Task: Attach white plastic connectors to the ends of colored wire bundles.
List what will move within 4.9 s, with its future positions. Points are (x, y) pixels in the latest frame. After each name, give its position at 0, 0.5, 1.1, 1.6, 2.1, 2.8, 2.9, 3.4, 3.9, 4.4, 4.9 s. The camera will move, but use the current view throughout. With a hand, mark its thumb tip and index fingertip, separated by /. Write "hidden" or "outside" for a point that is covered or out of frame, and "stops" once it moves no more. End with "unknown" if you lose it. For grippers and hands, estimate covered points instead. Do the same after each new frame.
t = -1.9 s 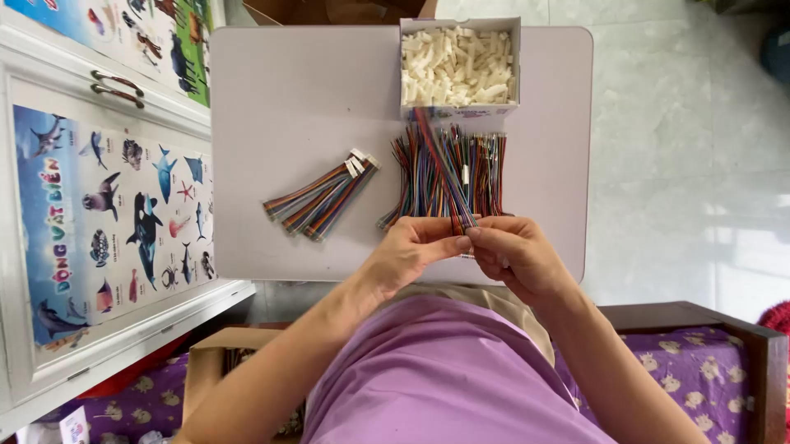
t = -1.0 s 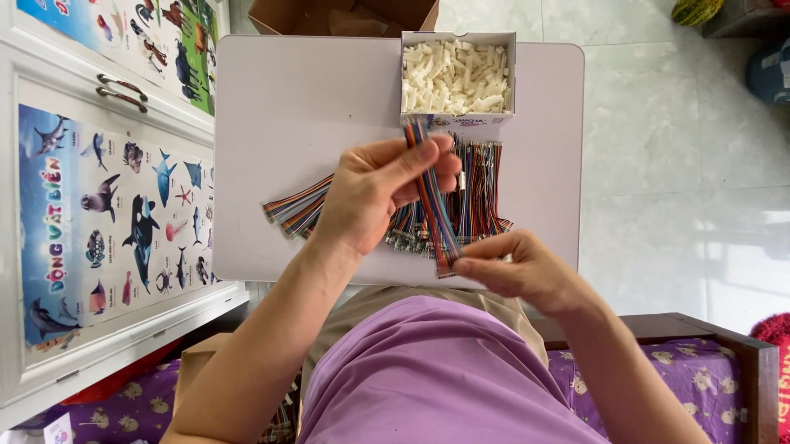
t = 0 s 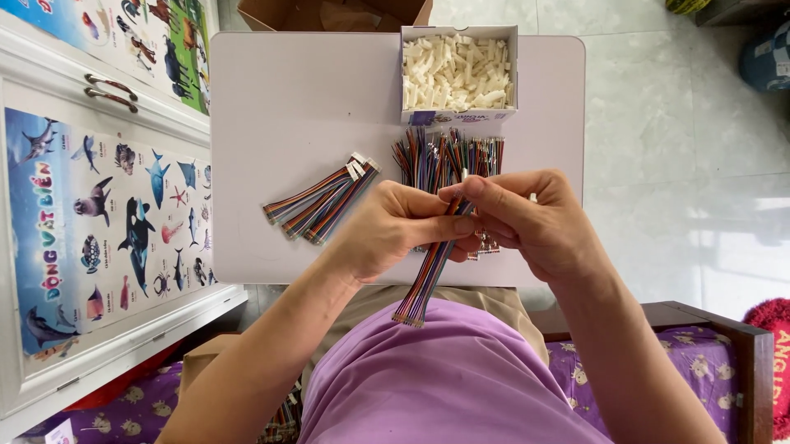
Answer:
multicolored wire bundle: (437, 257) (433, 261) (432, 261) (429, 268) (410, 247) (404, 263) (403, 263) (383, 261) stops
white plastic connector: hidden hidden hidden hidden hidden (455, 210) (462, 218) (458, 232) (459, 227) (459, 232) (454, 228)
handful of white plastic connectors: (532, 201) (529, 204) (529, 214) (524, 212) (503, 224) (503, 236) (506, 238) (517, 233) (520, 227) (517, 230) (516, 221)
left hand: (465, 220)/(476, 220) (460, 222)/(470, 222) (461, 232)/(473, 230) (460, 228)/(470, 228) (441, 204)/(455, 207) (439, 230)/(452, 231) (439, 230)/(450, 231) (443, 242)/(441, 253) stops
right hand: (475, 181)/(448, 196) (480, 179)/(449, 199) (470, 198)/(444, 205) (473, 193)/(452, 205) (498, 189)/(453, 178) (472, 205)/(449, 200) (477, 204)/(453, 203) (473, 232)/(460, 227) (473, 225)/(461, 220) (476, 232)/(462, 223) (466, 227)/(454, 223)

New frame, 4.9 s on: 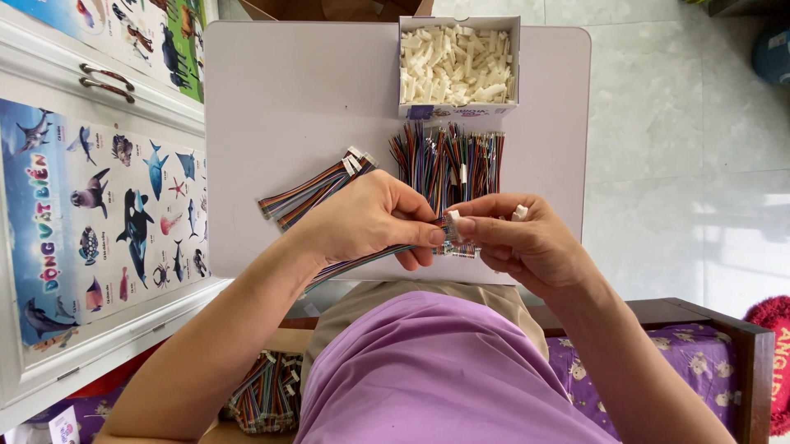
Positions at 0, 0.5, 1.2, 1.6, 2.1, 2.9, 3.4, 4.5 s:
white plastic connector: (453, 223) (455, 227) (451, 228) (447, 222) (441, 226) (447, 217) (438, 214) hidden
handful of white plastic connectors: (516, 217) (513, 219) (505, 219) (500, 222) (488, 225) (496, 219) (486, 218) hidden
left hand: (443, 236)/(438, 246) (444, 236)/(442, 245) (439, 236)/(440, 243) (441, 234)/(443, 242) (436, 236)/(438, 244) (434, 230)/(426, 252) (430, 232)/(414, 249) (468, 219)/(476, 218)
right hand: (465, 222)/(453, 219) (468, 229)/(455, 221) (460, 233)/(452, 222) (455, 224)/(451, 219) (446, 232)/(442, 227) (454, 221)/(450, 216) (446, 217)/(440, 212) (507, 213)/(495, 226)

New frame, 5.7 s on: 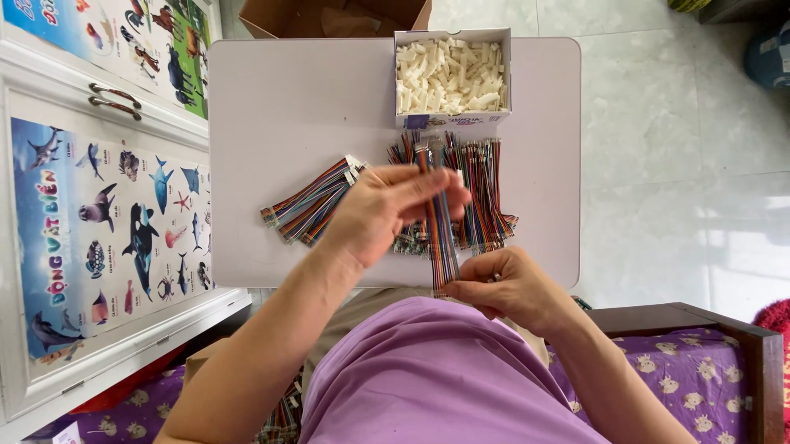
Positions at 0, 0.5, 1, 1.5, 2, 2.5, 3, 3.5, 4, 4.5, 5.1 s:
multicolored wire bundle: (438, 222) (440, 267) (436, 267) (435, 271) (439, 254) (425, 279) (418, 269) (391, 271) stops
handful of white plastic connectors: (496, 277) hidden hidden hidden hidden (499, 258) (507, 269) (517, 263) (518, 263) (501, 235) (497, 237)
left hand: (442, 176)/(455, 183) (480, 231)/(485, 234) (471, 228)/(479, 230) (467, 218)/(481, 225) (462, 216)/(473, 222) (460, 248)/(472, 254) (458, 246)/(468, 248) (450, 251)/(447, 267) (450, 246)/(447, 262) (449, 240)/(444, 255) (443, 246)/(433, 263)
right hand: (448, 286)/(452, 301) (499, 189)/(468, 207) (495, 196)/(471, 209) (496, 193)/(467, 201) (488, 190)/(461, 200) (482, 232)/(463, 215) (479, 240)/(464, 235) (484, 239)/(471, 234) (480, 241)/(468, 234) (464, 232)/(457, 229) (456, 241)/(450, 238)

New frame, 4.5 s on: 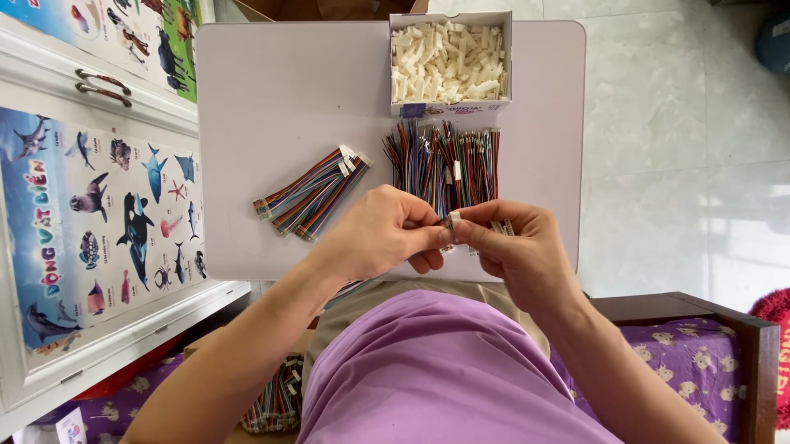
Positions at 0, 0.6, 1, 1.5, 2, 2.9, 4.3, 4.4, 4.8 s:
multicolored wire bundle: (380, 265) (385, 262) (393, 246) (389, 247) (377, 244) (417, 247) hidden hidden hidden
multicolored wire bundle: hidden hidden hidden hidden hidden hidden (473, 193) (471, 192) (473, 172)
white plastic connector: (454, 222) (450, 229) (455, 213) (444, 217) (441, 221) (436, 225) hidden hidden hidden
handful of white plastic connectors: (501, 228) (498, 230) (498, 223) (488, 228) (485, 253) hidden hidden hidden (506, 255)
left hand: (447, 233)/(443, 248) (442, 239)/(431, 257) (439, 230)/(423, 244) (434, 236)/(425, 250) (428, 236)/(425, 226) (425, 226)/(417, 230) (446, 220)/(442, 223) (448, 230)/(446, 231) (463, 215)/(479, 216)
right hand: (463, 224)/(457, 221) (455, 234)/(449, 230) (466, 215)/(456, 211) (453, 218)/(444, 217) (452, 216)/(438, 205) (447, 220)/(438, 228) (481, 229)/(493, 231) (469, 241)/(490, 234) (495, 220)/(495, 232)

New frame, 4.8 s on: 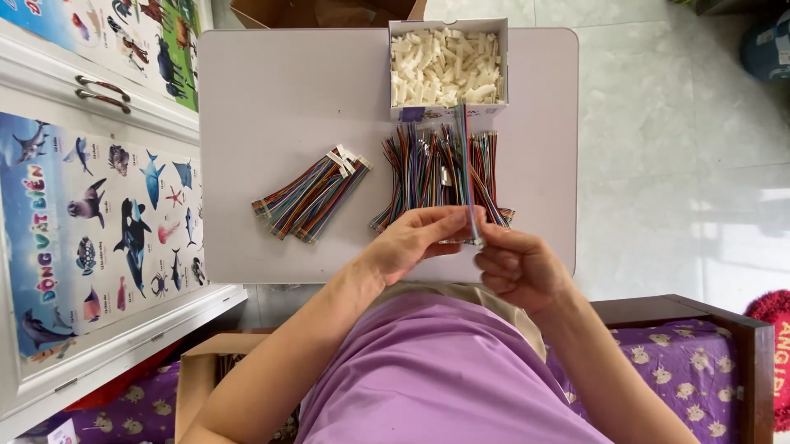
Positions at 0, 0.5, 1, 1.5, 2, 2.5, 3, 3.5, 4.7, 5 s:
multicolored wire bundle: (469, 176) (442, 168) (428, 206) (421, 206) (431, 265) (431, 262) (433, 271) (427, 273) (396, 271) (389, 274)
white plastic connector: hidden hidden hidden hidden hidden hidden hidden hidden (431, 228) (437, 243)
handful of white plastic connectors: (502, 258) (502, 249) (490, 265) (487, 275) (513, 234) (520, 205) (511, 205) (509, 244) (472, 257) (483, 266)
left hand: (460, 218)/(476, 220) (463, 220)/(474, 213) (421, 156)/(439, 150) (403, 154)/(423, 151) (462, 228)/(475, 230) (459, 223)/(473, 226) (460, 235)/(470, 236) (457, 232)/(468, 233) (434, 242)/(444, 250) (437, 257)/(442, 266)
right hand: (492, 224)/(491, 235) (464, 242)/(459, 255) (446, 277)/(438, 275) (443, 285)/(429, 280) (486, 183)/(466, 212) (474, 191)/(457, 206) (473, 188)/(464, 207) (479, 198)/(448, 209) (450, 221)/(432, 218) (455, 248)/(435, 238)

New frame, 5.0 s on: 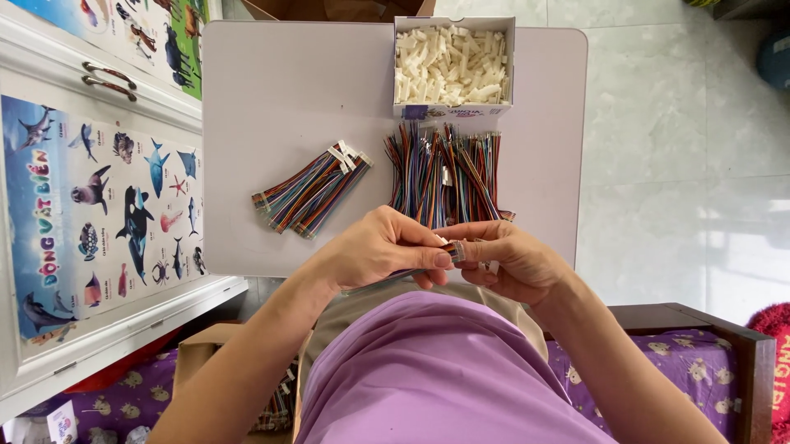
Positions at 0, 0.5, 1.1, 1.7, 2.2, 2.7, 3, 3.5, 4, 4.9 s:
multicolored wire bundle: (395, 271) (382, 269) (383, 268) (378, 265) (382, 268) (381, 269) (382, 268) (384, 270) (383, 269) (390, 255)
handful of white plastic connectors: (489, 265) (501, 262) (505, 261) (504, 239) (504, 247) (503, 234) (501, 237) (493, 237) (489, 237) (484, 231)
left hand: (443, 256)/(448, 265) (435, 251)/(436, 264) (441, 252)/(436, 264) (442, 247)/(437, 258) (444, 252)/(439, 260) (444, 252)/(442, 259) (442, 247)/(441, 255) (445, 257)/(442, 266) (436, 239)/(437, 255) (434, 230)/(420, 240)
right hand: (461, 247)/(441, 235) (469, 241)/(457, 234) (471, 240)/(461, 231) (467, 240)/(454, 232) (464, 238)/(454, 232) (464, 238)/(455, 232) (457, 243)/(455, 237) (456, 248)/(450, 241) (450, 242)/(448, 236) (448, 232)/(443, 225)

